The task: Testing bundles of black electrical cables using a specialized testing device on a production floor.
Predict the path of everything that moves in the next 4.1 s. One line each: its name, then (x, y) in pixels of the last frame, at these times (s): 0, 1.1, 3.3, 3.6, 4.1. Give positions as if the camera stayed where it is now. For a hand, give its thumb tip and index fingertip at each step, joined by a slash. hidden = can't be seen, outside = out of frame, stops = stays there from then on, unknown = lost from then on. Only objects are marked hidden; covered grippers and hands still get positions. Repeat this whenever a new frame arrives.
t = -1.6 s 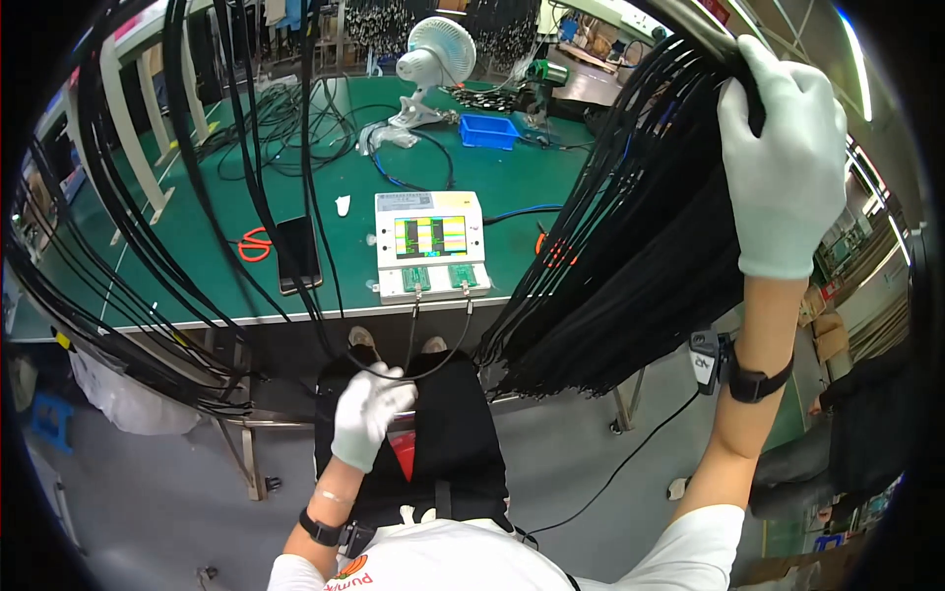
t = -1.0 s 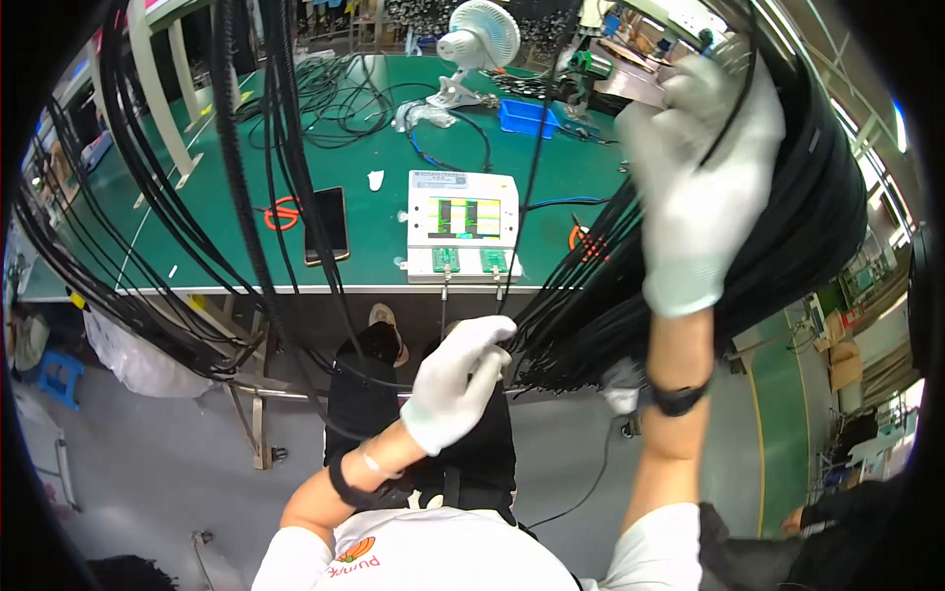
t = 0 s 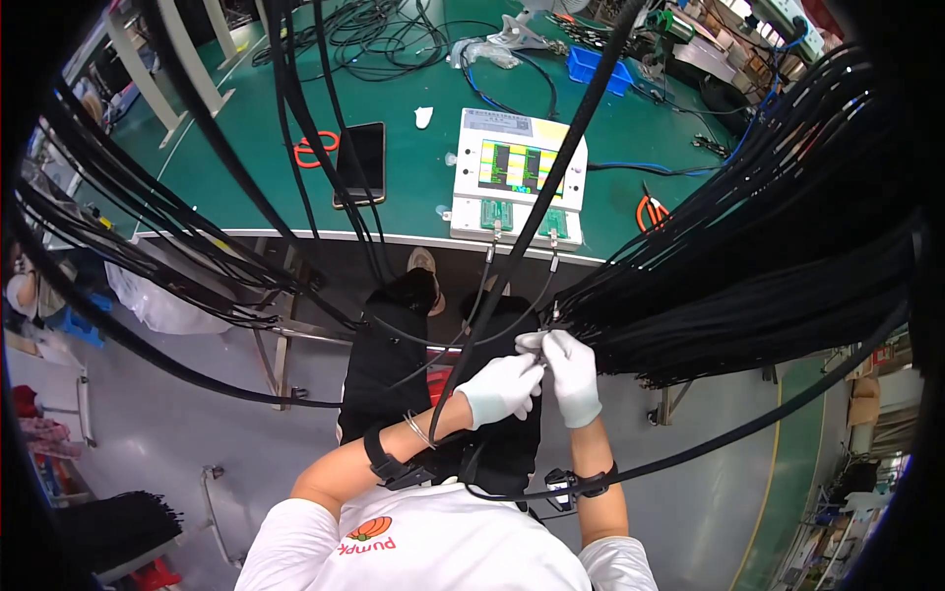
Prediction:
black braided cable: (436, 344) (492, 343) hidden hidden hidden
black braided cable: (694, 451) (668, 416) (497, 423) (360, 437) (360, 437)
left hand: (541, 364)/(543, 373) (510, 262)/(510, 273) (583, 444)/(616, 325) outside/(685, 542) (617, 576)/(701, 473)
right hand: (546, 339)/(529, 336) (552, 261)/(544, 269) (648, 280)/(652, 255) unknown

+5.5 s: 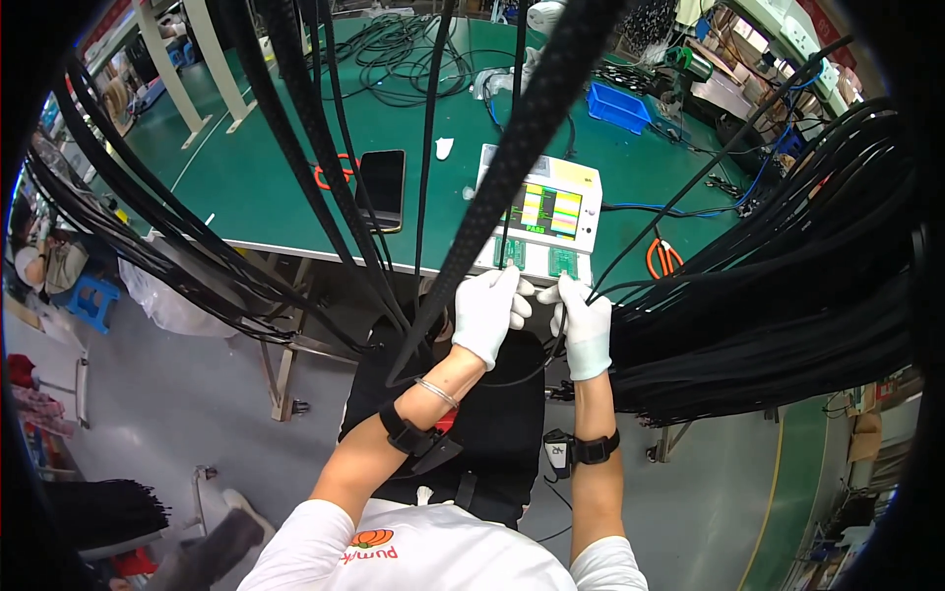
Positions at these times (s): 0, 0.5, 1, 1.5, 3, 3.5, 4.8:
black braided cable: (664, 210) (629, 313) (677, 520) (678, 525) (675, 450) (641, 451) (456, 369)
left hand: (509, 269)/(525, 288) (525, 364)/(533, 377) (530, 361)/(542, 371) (536, 329)/(547, 331) (497, 318)/(502, 332) (611, 404)/(626, 386) (611, 313)/(627, 259)
right hand: (565, 281)/(542, 297) (539, 356)/(522, 362) (558, 347)/(553, 333) (584, 312)/(561, 312) (564, 291)/(564, 297) (598, 315)/(605, 303) (870, 236)/(880, 203)

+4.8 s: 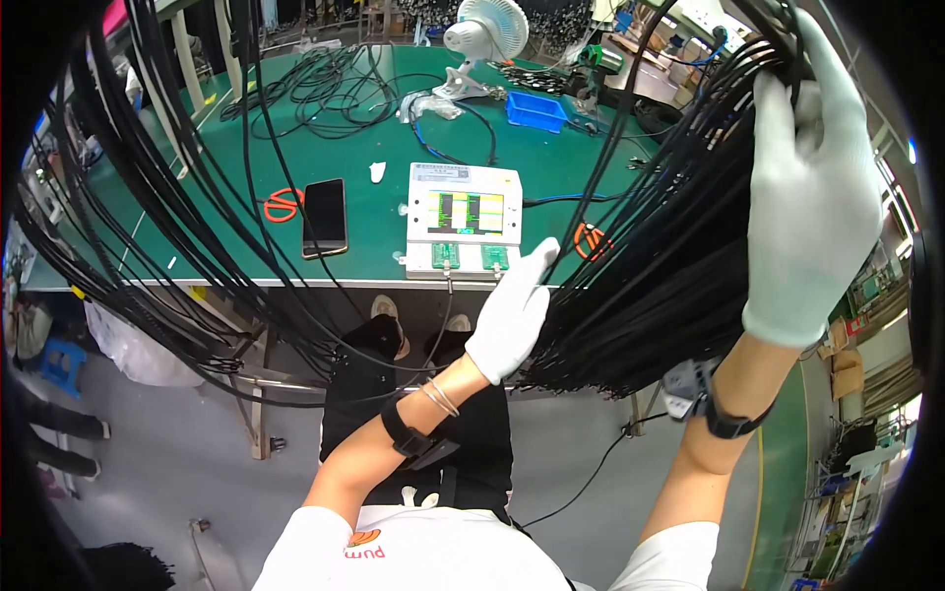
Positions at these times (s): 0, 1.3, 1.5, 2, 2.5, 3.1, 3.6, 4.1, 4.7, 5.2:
black braided cable: (406, 368) (406, 368) (406, 368) (406, 368) (461, 346) hidden hidden hidden hidden hidden
black braided cable: (614, 133) (611, 403) (652, 448) (631, 404) (623, 394) (620, 399) (629, 407) (636, 409) (642, 411) (409, 347)
left hand: (540, 295)/(546, 244) (483, 376)/(494, 385) (505, 384)/(511, 389) (429, 297)/(435, 288) (450, 291)/(458, 301) (447, 278)/(454, 303) (452, 278)/(460, 308) (450, 278)/(461, 306) (456, 351)/(462, 356) (340, 302)/(343, 272)
right hand: (759, 170)/(767, 139) (511, 368)/(501, 364) (514, 336)/(496, 336) (527, 284)/(511, 288) (501, 292)/(496, 298) (506, 293)/(493, 300) (500, 293)/(487, 301) (497, 293)/(486, 299) (494, 283)/(489, 289) (707, 223)/(751, 176)

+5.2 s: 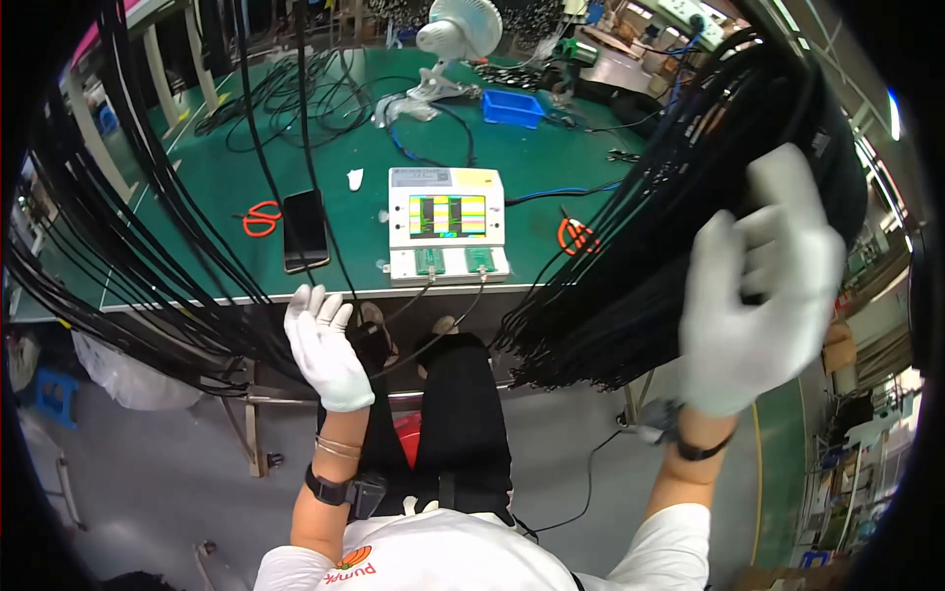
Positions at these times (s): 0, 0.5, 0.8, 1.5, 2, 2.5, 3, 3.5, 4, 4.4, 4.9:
black braided cable: (406, 356) (390, 396) (390, 396) (390, 396) (443, 344) hidden hidden hidden hidden hidden hidden
black braided cable: hidden (575, 150) (590, 190) (663, 434) (646, 388) (657, 431) (658, 435) (659, 439) (658, 443) (662, 449) (407, 339)
left hand: (332, 314)/(333, 283) (541, 292)/(541, 247) (484, 379)/(495, 378) (491, 382)/(496, 380) (442, 287)/(443, 296) (457, 317)/(452, 315) (441, 289)/(453, 299) (437, 285)/(450, 295) (431, 280)/(447, 290) (462, 338)/(473, 348) (359, 328)/(326, 293)
right hand: (706, 219)/(750, 172) (695, 84)/(758, 34) (497, 329)/(485, 319) (494, 356)/(479, 360) (497, 283)/(487, 291) (485, 307)/(476, 308) (494, 298)/(478, 299) (488, 294)/(474, 310) (491, 289)/(486, 309) (492, 286)/(488, 304) (766, 181)/(795, 125)

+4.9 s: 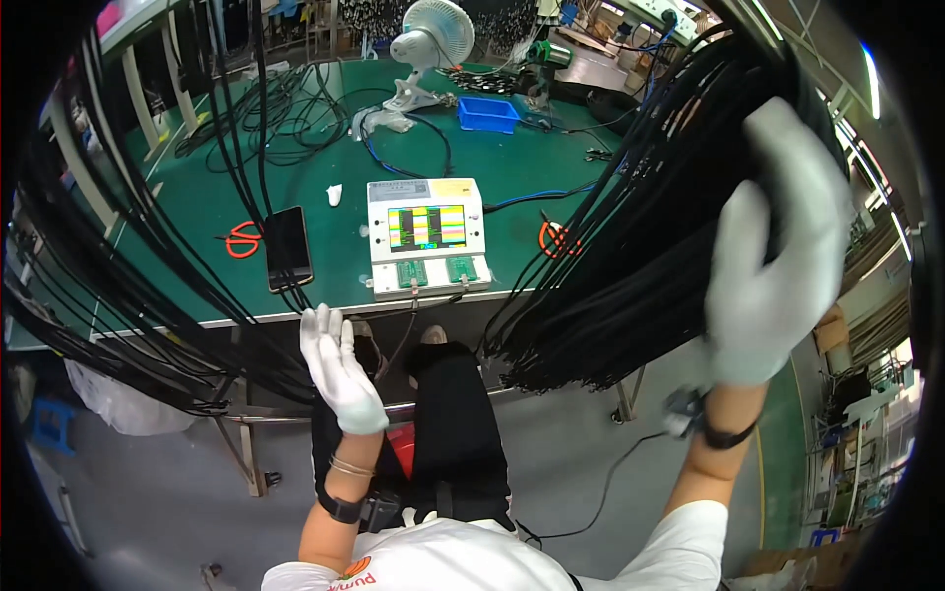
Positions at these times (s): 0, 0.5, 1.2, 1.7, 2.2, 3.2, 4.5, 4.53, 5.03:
black braided cable: (396, 352) (378, 415) (378, 415) (378, 415) (449, 354) hidden hidden hidden hidden
black braided cable: hidden hidden (562, 196) (659, 440) (630, 396) (642, 418) (649, 440) (650, 443) (413, 337)
left hand: (348, 343)/(313, 310) (483, 285)/(474, 244) (474, 375)/(487, 379) (486, 387)/(486, 380) (423, 289)/(440, 305) (424, 298)/(442, 306) (465, 374)/(469, 379) (475, 385)/(479, 389) (346, 341)/(343, 313)
right hand: (744, 176)/(772, 118) (748, 28)/outside (472, 395)/(458, 385) (482, 363)/(475, 368) (477, 282)/(470, 297) (488, 323)/(484, 316) (478, 289)/(465, 306) (478, 288)/(464, 304) (666, 227)/(683, 186)

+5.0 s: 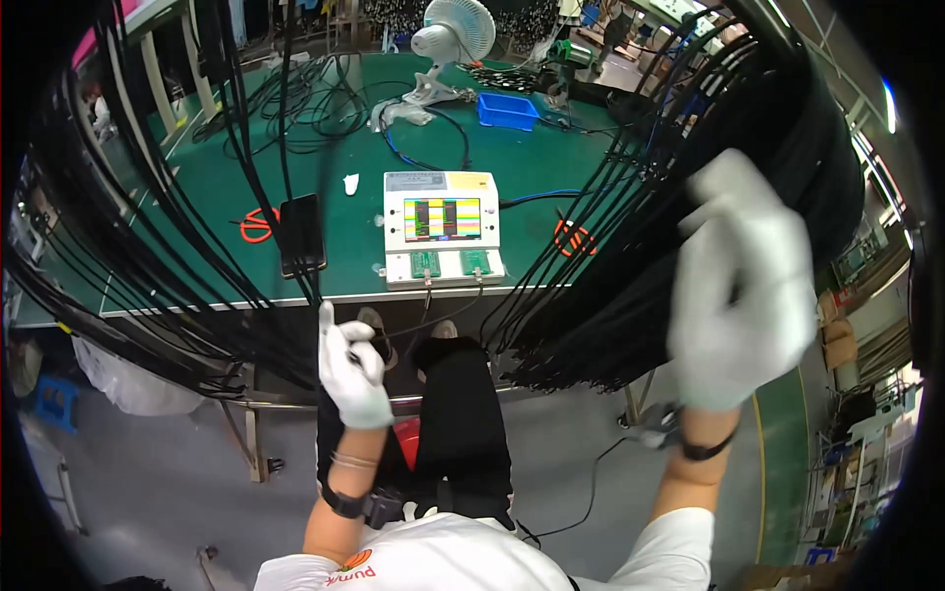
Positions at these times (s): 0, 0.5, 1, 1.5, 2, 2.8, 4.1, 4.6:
black braided cable: (421, 327) (388, 401) (388, 401) (388, 401) (388, 401) hidden hidden hidden
black braided cable: hidden (566, 147) (562, 296) (650, 434) (652, 452) (648, 411) (641, 398) (644, 402)
left hand: (353, 329)/(353, 301) (482, 279)/(489, 253) (475, 379)/(492, 386) (476, 387)/(493, 398) (423, 323)/(430, 308) (438, 284)/(445, 309) (442, 283)/(453, 306) (496, 401)/(494, 400)
right hand: (678, 222)/(695, 180) (732, 28)/outside (499, 347)/(485, 344) (504, 374)/(497, 365) (511, 304)/(506, 299) (493, 308)/(493, 312) (489, 291)/(480, 308) (487, 282)/(473, 298)

